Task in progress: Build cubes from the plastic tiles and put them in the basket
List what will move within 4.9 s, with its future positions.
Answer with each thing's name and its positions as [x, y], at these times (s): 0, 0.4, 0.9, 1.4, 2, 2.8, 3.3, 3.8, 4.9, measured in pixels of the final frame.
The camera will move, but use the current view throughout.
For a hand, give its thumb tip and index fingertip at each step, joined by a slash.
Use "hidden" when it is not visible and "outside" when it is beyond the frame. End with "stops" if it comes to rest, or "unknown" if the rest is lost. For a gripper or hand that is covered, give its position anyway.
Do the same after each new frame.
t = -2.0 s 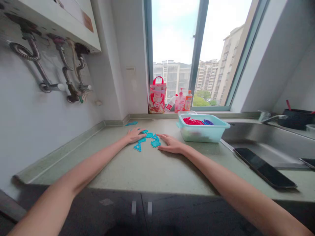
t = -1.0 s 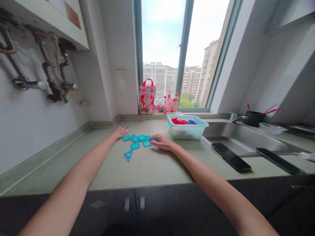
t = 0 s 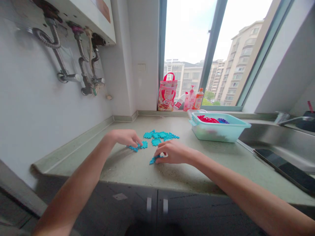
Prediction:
teal triangular tile: [154, 160] [169, 152] [166, 152] [166, 149] [168, 150] [164, 154] [168, 152] [168, 152] [171, 150]
teal triangular tile: [134, 148] [146, 153] stops
teal square tile: [144, 145] [160, 149] [161, 151] [159, 149] [156, 150] [159, 150] [161, 150] [161, 150] [165, 151]
teal triangular tile: hidden hidden hidden hidden hidden hidden [150, 135] [148, 135] [136, 140]
left hand: [136, 149]/[141, 147] [156, 155]/[157, 154] [162, 155]/[163, 150] [158, 157]/[160, 149] [156, 157]/[155, 149] [160, 157]/[160, 150] [155, 132]/[157, 134] [149, 130]/[151, 128] [132, 143]/[131, 140]
right hand: [155, 162]/[154, 160] [171, 152]/[166, 149] [169, 155]/[169, 151] [169, 153]/[172, 154] [172, 153]/[167, 152] [166, 156]/[165, 155] [214, 235]/[189, 195] outside [165, 156]/[161, 153]

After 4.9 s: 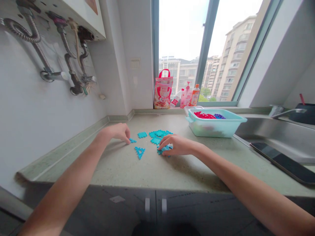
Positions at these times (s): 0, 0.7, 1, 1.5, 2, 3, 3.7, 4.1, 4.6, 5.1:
teal triangular tile: [168, 148] [173, 143] [174, 144] [172, 144] [173, 150] [170, 149] [170, 149] [170, 149] [170, 149] hidden
teal triangular tile: [140, 153] [140, 153] [140, 153] [140, 153] [140, 153] [140, 153] [144, 142] [148, 137] [170, 159] [158, 149]
teal square tile: [161, 150] [168, 146] [170, 146] [167, 146] [168, 153] [161, 150] [161, 150] [161, 150] hidden hidden
teal triangular tile: [132, 140] [151, 149] [155, 156] [156, 148] [156, 157] [154, 151] [154, 151] [154, 151] [154, 151] hidden
teal square tile: hidden hidden hidden hidden hidden hidden [172, 137] [172, 136] [174, 134] [173, 150]
left hand: [128, 143]/[127, 140] [147, 150]/[151, 150] [155, 159]/[153, 157] [156, 154]/[160, 147] [153, 159]/[155, 153] [144, 132]/[140, 133] [144, 144]/[141, 139] [147, 140]/[145, 138] [166, 160]/[170, 157] [153, 152]/[156, 149]
right hand: [163, 155]/[158, 152] [169, 150]/[166, 147] [169, 150]/[167, 146] [166, 150]/[164, 146] [170, 156]/[165, 154] [166, 139]/[163, 139] [179, 135]/[176, 134] [173, 139]/[171, 138] [175, 135]/[174, 137] [168, 152]/[164, 153]

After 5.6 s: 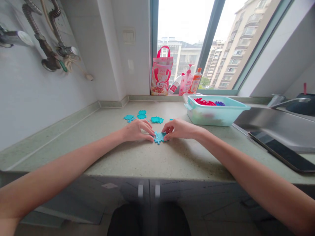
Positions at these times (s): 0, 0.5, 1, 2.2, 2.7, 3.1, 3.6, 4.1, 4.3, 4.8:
teal triangular tile: [156, 138] [153, 137] [149, 133] hidden hidden hidden hidden hidden hidden hidden
teal square tile: [161, 136] [160, 136] [156, 132] [156, 131] [153, 131] hidden hidden hidden hidden hidden
left hand: [154, 141]/[155, 138] [152, 141]/[156, 135] [148, 136]/[151, 132] [151, 135]/[153, 127] [132, 123]/[134, 115] [142, 136]/[144, 130] [127, 110]/[129, 111] [130, 121]/[132, 118] [135, 123]/[133, 117] [156, 127]/[154, 119]
right hand: [164, 140]/[163, 135] [170, 121]/[167, 119] [167, 133]/[161, 126] [160, 130]/[162, 130] [160, 138]/[156, 131] [164, 124]/[162, 120] [155, 137]/[153, 133] [161, 125]/[159, 121] [163, 125]/[162, 122] [163, 125]/[163, 122]

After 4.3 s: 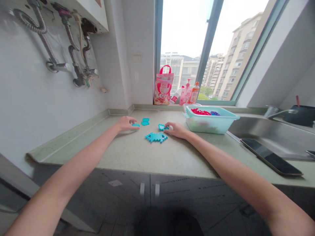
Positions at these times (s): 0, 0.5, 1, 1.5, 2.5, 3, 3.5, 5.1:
teal square tile: [162, 127] [162, 128] [174, 122] hidden hidden hidden hidden hidden
teal square tile: [145, 123] [145, 124] [144, 124] [150, 123] [154, 133] hidden hidden hidden
teal square tile: [146, 119] [146, 119] [146, 119] [146, 119] [142, 124] [155, 133] [154, 135] hidden
left hand: [139, 128]/[138, 123] [158, 132]/[156, 126] [146, 127]/[144, 122] [149, 126]/[150, 118] [145, 125]/[144, 122] [155, 136]/[156, 130] [141, 116]/[144, 124] [138, 115]/[141, 121]
right hand: [164, 131]/[164, 129] [164, 131]/[164, 129] [176, 125]/[170, 117] [162, 128]/[160, 130] [155, 134]/[155, 128] [153, 150]/[147, 140] unknown

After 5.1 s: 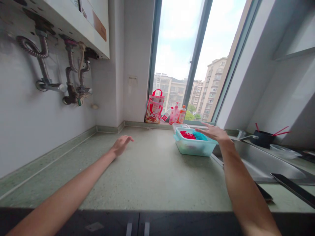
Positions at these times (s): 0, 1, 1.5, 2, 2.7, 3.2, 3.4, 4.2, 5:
mint green plastic basket: [195, 143] [150, 144] [149, 144] [148, 143] [154, 149] [153, 152] [154, 152] [159, 152] [157, 156]
white lid with teal handle: [181, 126] [181, 126] [184, 133] [183, 132] [164, 127] [155, 141] [156, 140] [161, 141] [158, 143]
left hand: [131, 138]/[133, 143] [136, 138]/[136, 132] [128, 133]/[127, 129] [131, 133]/[140, 134] [131, 136]/[142, 138] [126, 132]/[133, 129] [130, 135]/[137, 134] [142, 156]/[144, 142] [121, 130]/[130, 124]
right hand: [198, 130]/[203, 125] [165, 139]/[165, 129] [183, 137]/[185, 131] [181, 137]/[183, 132] [177, 139]/[171, 132] [172, 153]/[164, 141] [172, 140]/[164, 141] [178, 136]/[172, 137] [183, 132]/[177, 127]

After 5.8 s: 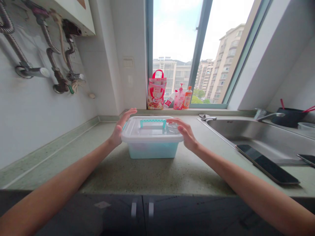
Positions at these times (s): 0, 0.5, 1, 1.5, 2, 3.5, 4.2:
mint green plastic basket: [153, 144] [152, 145] [152, 146] [153, 144] [178, 126] [188, 124] hidden
white lid with teal handle: [153, 129] [152, 131] [152, 132] [154, 129] [179, 116] [190, 115] hidden
left hand: [116, 125]/[136, 112] [116, 130]/[139, 118] [128, 129]/[140, 125] [128, 124]/[139, 118] [142, 134]/[142, 123] [144, 142]/[141, 134] [144, 141]/[141, 131]
right hand: [180, 127]/[167, 122] [179, 135]/[164, 122] [179, 134]/[164, 122] [178, 129]/[167, 118] [194, 117]/[191, 110] [178, 129]/[172, 123] unknown

